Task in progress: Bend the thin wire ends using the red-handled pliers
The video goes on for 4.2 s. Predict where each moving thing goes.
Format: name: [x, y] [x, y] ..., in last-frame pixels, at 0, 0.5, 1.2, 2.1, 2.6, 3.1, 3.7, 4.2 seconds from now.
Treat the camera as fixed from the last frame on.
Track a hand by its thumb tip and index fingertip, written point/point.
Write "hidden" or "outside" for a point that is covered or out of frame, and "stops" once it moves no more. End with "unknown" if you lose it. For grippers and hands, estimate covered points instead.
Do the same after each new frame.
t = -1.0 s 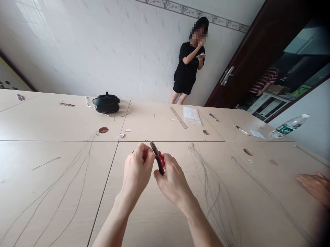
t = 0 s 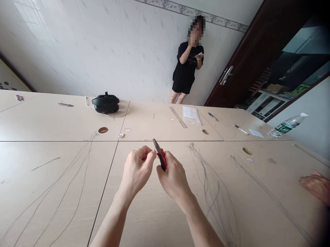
red and black pliers: [161, 155] [162, 154] [162, 153] [159, 155] [158, 156] [164, 153] [175, 152] [175, 151]
left hand: [154, 152]/[154, 162] [152, 152]/[155, 159] [152, 153]/[156, 159] [151, 148]/[151, 155] [151, 149]/[149, 157] [149, 149]/[148, 156] [156, 155]/[155, 163] [158, 157]/[157, 165]
right hand: [163, 167]/[160, 164] [163, 166]/[159, 161] [165, 165]/[164, 163] [162, 165]/[160, 163] [162, 167]/[159, 163] [159, 162]/[159, 157] [160, 157]/[163, 156] [162, 156]/[164, 158]

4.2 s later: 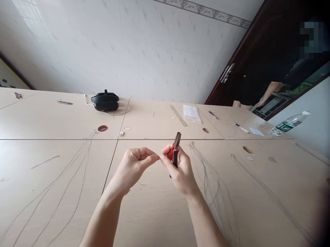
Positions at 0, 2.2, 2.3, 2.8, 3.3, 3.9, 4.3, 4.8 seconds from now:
red and black pliers: [175, 150] [180, 149] [180, 149] [196, 146] [186, 153] [185, 153] [182, 157] [186, 158]
thin wire strand: [159, 157] [162, 153] [158, 156] [153, 153] [147, 184] [148, 152] [141, 155] [146, 171]
right hand: [162, 155]/[164, 156] [166, 153]/[169, 153] [164, 155]/[168, 156] [177, 150]/[180, 152] [168, 158]/[170, 159] [168, 157]/[170, 157] [166, 162]/[168, 163] [169, 160]/[173, 164]

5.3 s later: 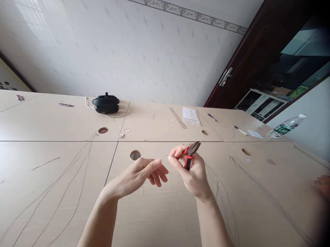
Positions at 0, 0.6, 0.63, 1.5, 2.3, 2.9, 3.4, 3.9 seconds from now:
red and black pliers: [189, 155] [192, 151] [192, 151] [179, 160] [180, 160] stops
thin wire strand: [165, 157] [169, 169] [169, 169] [142, 155] [141, 154] [160, 159] stops
left hand: [162, 159]/[168, 177] [180, 192]/[181, 232] [179, 196]/[180, 241] [118, 133]/[134, 129] [96, 136]/[115, 124] [157, 150]/[159, 163] [154, 156]/[155, 164] [156, 157]/[156, 164]
right hand: [172, 156]/[176, 159] [173, 152]/[179, 154] [173, 152]/[179, 155] [162, 162]/[166, 163] [163, 162]/[167, 164] [166, 161]/[170, 164] stops

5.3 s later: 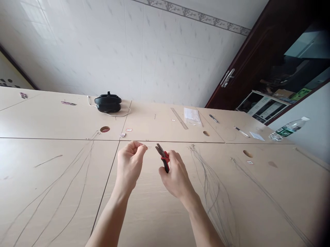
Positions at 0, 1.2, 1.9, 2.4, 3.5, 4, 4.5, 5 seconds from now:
red and black pliers: [164, 157] [163, 157] [163, 156] [162, 156] [158, 165] stops
thin wire strand: [150, 147] [156, 149] [159, 152] [158, 156] [153, 164] stops
left hand: [145, 148]/[144, 153] [156, 150]/[156, 156] [157, 152]/[156, 157] [158, 155]/[159, 159] [151, 163]/[153, 164] [150, 163]/[150, 166] stops
right hand: [165, 167]/[163, 161] [164, 167]/[166, 167] [163, 165]/[164, 166] [162, 163]/[160, 163] [160, 170]/[157, 169] stops

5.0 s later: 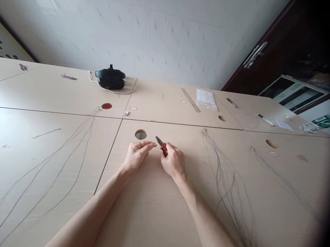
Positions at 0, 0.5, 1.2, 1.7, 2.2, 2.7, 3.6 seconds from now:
red and black pliers: [163, 147] [162, 149] [171, 145] [169, 146] stops

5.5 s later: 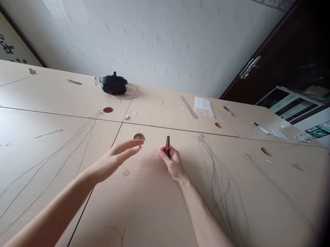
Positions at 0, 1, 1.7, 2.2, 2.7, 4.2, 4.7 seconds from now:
red and black pliers: [168, 148] hidden [183, 136] [169, 143] [176, 142] [172, 147] [177, 146]
thin wire strand: [152, 156] [166, 204] [148, 167] [129, 190] [152, 149] [121, 182] [158, 143]

